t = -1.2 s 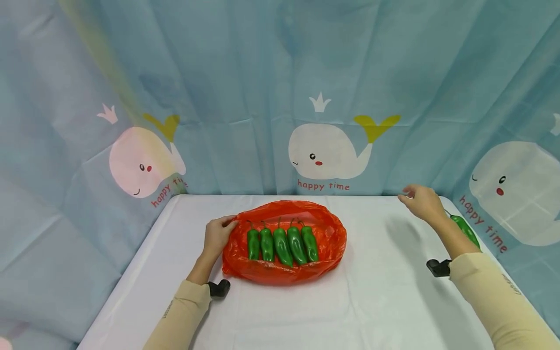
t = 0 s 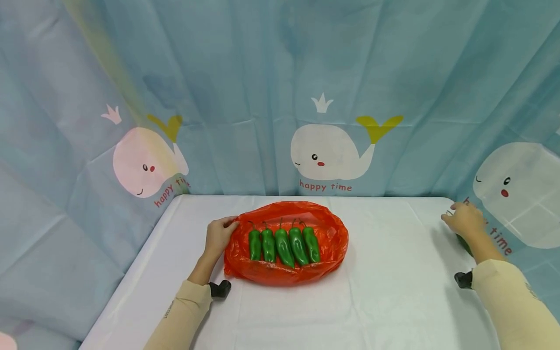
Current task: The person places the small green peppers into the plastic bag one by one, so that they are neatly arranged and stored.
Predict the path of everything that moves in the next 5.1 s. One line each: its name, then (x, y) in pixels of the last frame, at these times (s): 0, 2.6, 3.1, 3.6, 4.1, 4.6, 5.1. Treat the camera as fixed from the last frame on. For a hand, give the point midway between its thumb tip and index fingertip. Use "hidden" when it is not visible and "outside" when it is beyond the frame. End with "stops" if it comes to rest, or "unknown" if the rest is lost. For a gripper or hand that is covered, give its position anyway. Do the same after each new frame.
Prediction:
small green pepper: (465, 240) hidden (448, 230) (427, 224) (408, 218) (392, 216) (380, 214)

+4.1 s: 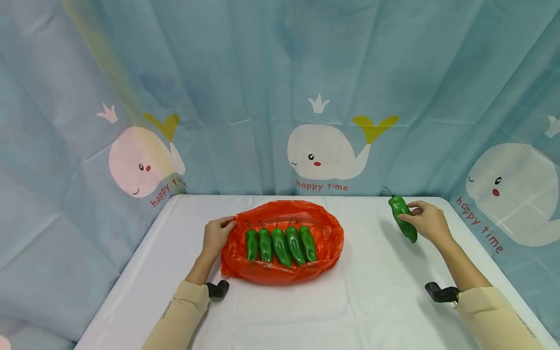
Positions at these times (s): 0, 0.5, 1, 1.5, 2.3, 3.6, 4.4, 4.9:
small green pepper: (403, 217) (387, 215) (375, 213) (361, 209) (338, 210) (319, 221) (316, 236) (319, 239)
right hand: (403, 212) (385, 210) (372, 207) (358, 204) (335, 205) (312, 217) (309, 231) (310, 234)

